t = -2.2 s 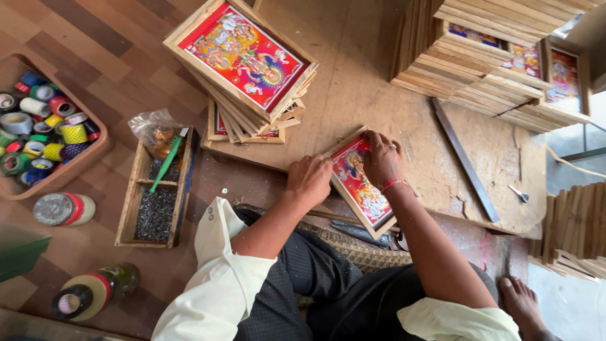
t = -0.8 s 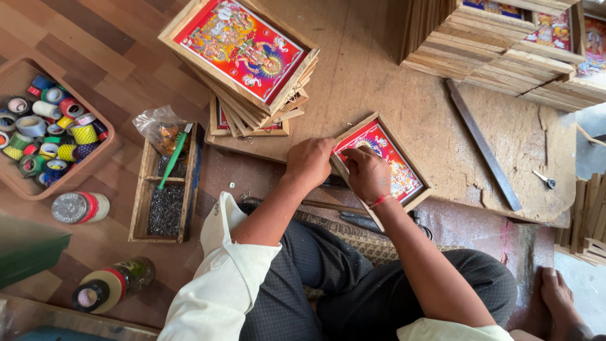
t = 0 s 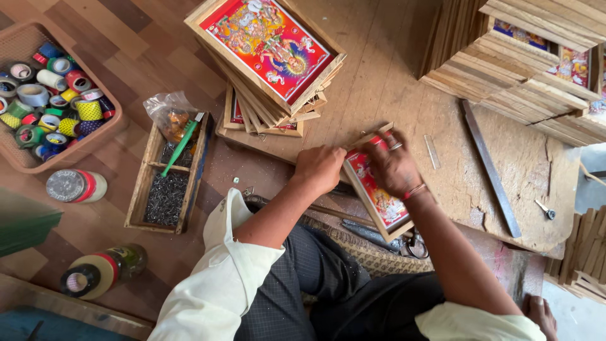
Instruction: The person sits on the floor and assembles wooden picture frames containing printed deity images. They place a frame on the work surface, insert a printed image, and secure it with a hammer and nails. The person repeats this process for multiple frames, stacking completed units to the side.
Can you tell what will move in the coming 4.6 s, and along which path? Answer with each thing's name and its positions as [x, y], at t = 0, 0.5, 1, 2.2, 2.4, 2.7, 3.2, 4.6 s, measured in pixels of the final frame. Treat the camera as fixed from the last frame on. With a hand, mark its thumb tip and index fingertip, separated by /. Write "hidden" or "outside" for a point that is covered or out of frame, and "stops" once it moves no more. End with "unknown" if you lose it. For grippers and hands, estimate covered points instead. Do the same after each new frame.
wooden frame with red deity print: [383, 182] [363, 158] [372, 178] [368, 181] [368, 180] [369, 180] [367, 179] [372, 174]
small roll of red tape: hidden [337, 141] [361, 157] hidden hidden hidden hidden hidden
left hand: [333, 166]/[337, 163] [339, 145]/[340, 115] [367, 160]/[371, 130] [319, 165]/[330, 159] [319, 165]/[327, 159] [317, 169]/[320, 166] [316, 172]/[317, 170] [316, 160]/[321, 151]
right hand: [371, 161]/[359, 149] [419, 167]/[402, 143] [367, 218]/[366, 209] [370, 130]/[372, 130] [370, 130]/[372, 130] [368, 132]/[369, 131] [369, 129]/[392, 119] [428, 152]/[433, 141]

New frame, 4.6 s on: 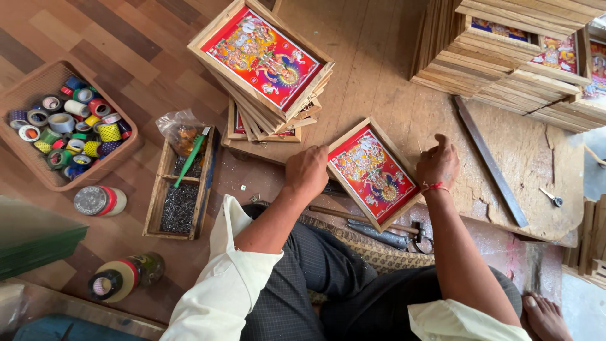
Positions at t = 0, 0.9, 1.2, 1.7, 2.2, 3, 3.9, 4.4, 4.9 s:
wooden frame with red deity print: [374, 174] [374, 171] [375, 171] [374, 174] [374, 181] [391, 119] [270, 56] stops
wooden frame with blue deity print: hidden hidden hidden hidden hidden outside outside [550, 3] [432, 162]
small roll of red tape: hidden hidden hidden hidden hidden hidden [341, 157] [332, 160] [328, 145]
small clear glass strip: hidden [338, 162] [338, 163] [383, 152] [426, 141] stops
left hand: [317, 163]/[321, 155] [318, 163]/[323, 158] [318, 164]/[323, 160] [316, 166]/[324, 157] [320, 165]/[328, 157] [322, 161]/[322, 149] [338, 156]/[336, 146] [331, 160]/[331, 143] [334, 148]/[324, 122]
right hand: [425, 149]/[429, 137] [343, 165]/[339, 160] [344, 169]/[339, 163] [368, 149]/[393, 126] [348, 151]/[378, 114] [395, 157]/[401, 153] outside outside/[538, 2] [483, 155]/[483, 151]

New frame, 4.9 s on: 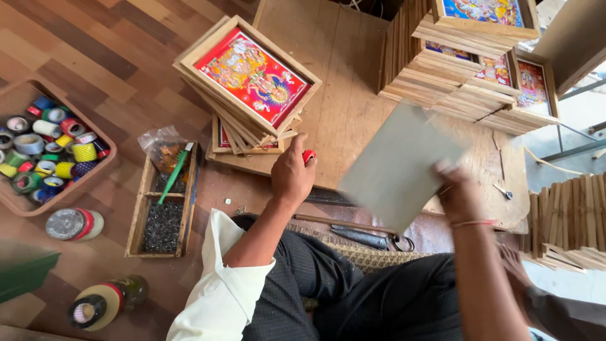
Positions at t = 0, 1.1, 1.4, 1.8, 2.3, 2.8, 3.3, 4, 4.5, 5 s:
wooden frame with blue deity print: [402, 168] [367, 176] [368, 177] [368, 177] [368, 177] [364, 176] [365, 177] [364, 176] [363, 179] [364, 174]
small roll of red tape: [309, 156] [337, 168] [340, 172] [343, 171] [324, 172] hidden hidden hidden hidden hidden
left hand: [314, 159]/[304, 136] [342, 170]/[341, 141] [340, 172]/[348, 146] [337, 172]/[351, 148] [319, 179]/[326, 167] [314, 183]/[319, 171] [317, 181]/[319, 175] [310, 189]/[311, 190] [313, 191]/[312, 190] [317, 185]/[318, 185]
right hand: [444, 159]/[444, 156] [360, 175]/[351, 172] [366, 170]/[349, 171] [359, 171]/[354, 171] [354, 141]/[359, 137] [344, 142]/[347, 142] [345, 140]/[366, 130] [347, 138]/[356, 133] [347, 155]/[341, 148] [341, 175]/[333, 161]

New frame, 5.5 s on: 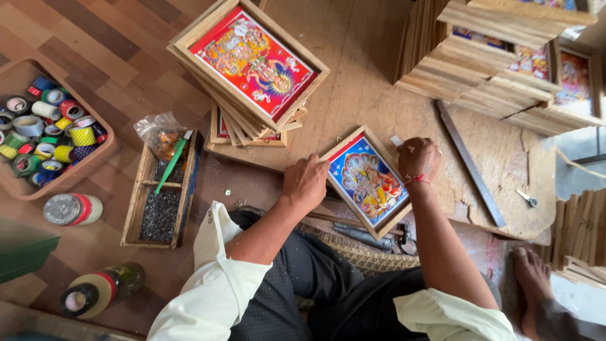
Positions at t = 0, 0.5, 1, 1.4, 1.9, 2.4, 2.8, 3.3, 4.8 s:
wooden frame with blue deity print: [370, 182] [370, 179] [370, 179] [368, 181] [367, 181] [367, 178] [347, 177] [358, 181] [352, 180]
small roll of red tape: hidden hidden hidden hidden hidden hidden [320, 154] [338, 161] hidden
small clear glass strip: [397, 142] [335, 167] [330, 168] [403, 140] stops
left hand: [316, 174]/[321, 168] [312, 169]/[318, 163] [312, 170]/[318, 164] [311, 171]/[318, 162] [312, 175]/[317, 168] [309, 168]/[317, 157] [323, 156]/[320, 129] [339, 162]/[341, 133] [297, 180]/[303, 173]
right hand: [401, 144]/[404, 143] [337, 171]/[334, 163] [333, 171]/[328, 165] [400, 136]/[401, 127] [351, 158]/[341, 147] [379, 146]/[366, 125] [374, 206]/[375, 201] [349, 207]/[352, 202] [341, 134]/[343, 130]

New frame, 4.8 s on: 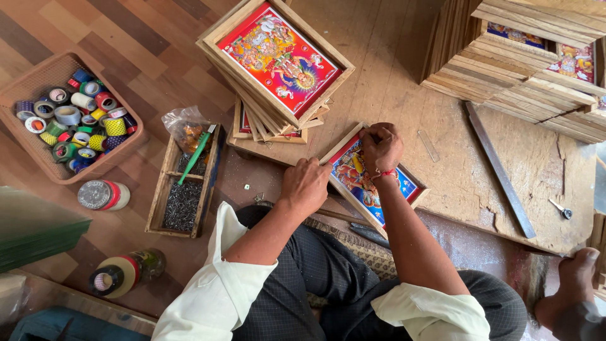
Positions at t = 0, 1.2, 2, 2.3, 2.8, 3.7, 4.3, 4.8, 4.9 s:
wooden frame with blue deity print: [373, 180] [379, 182] [383, 179] [382, 179] [382, 178] [382, 179] [384, 175] [374, 54] [326, 28]
small clear glass strip: [428, 145] [428, 145] [429, 149] [360, 161] [346, 166] [422, 143] stops
left hand: [316, 177]/[322, 171] [330, 174]/[331, 174] [328, 168]/[331, 158] [326, 166]/[332, 159] [326, 166]/[331, 159] [326, 170]/[332, 164] [327, 166]/[334, 156] [337, 164]/[335, 157] [341, 165]/[338, 159]
right hand: [363, 133]/[365, 130] [366, 152]/[360, 142] [430, 143]/[431, 142] [364, 164]/[362, 156] [350, 169]/[345, 164] [353, 171]/[338, 162] [378, 165]/[385, 154] [363, 125]/[370, 113] [317, 100]/[320, 89]

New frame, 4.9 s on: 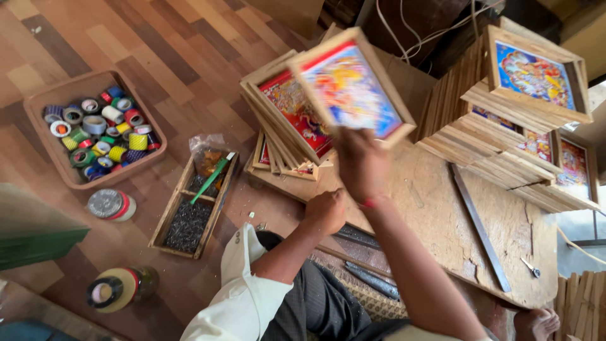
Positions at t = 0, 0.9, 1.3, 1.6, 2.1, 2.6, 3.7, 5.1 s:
wooden frame with blue deity print: [351, 92] [312, 105] stops
wooden frame with blue deity print: [536, 76] [552, 119] [452, 228] [433, 190] [384, 221] [388, 222] [388, 222] [380, 223]
small roll of red tape: hidden [347, 202] [340, 198] [348, 192] [353, 195] [365, 208] [361, 201] hidden
left hand: [341, 206]/[339, 200] [346, 203]/[345, 184] [344, 199]/[340, 175] [352, 194]/[350, 168] [360, 198]/[359, 172] [365, 209]/[377, 186] [361, 202]/[368, 187] [331, 215]/[336, 212]
right hand: [336, 147]/[340, 138] [591, 163]/[599, 154] [488, 223]/[492, 219] [413, 212]/[424, 210] [375, 227]/[376, 220] [391, 210]/[375, 210] [386, 198]/[371, 199] [372, 184]/[375, 183]

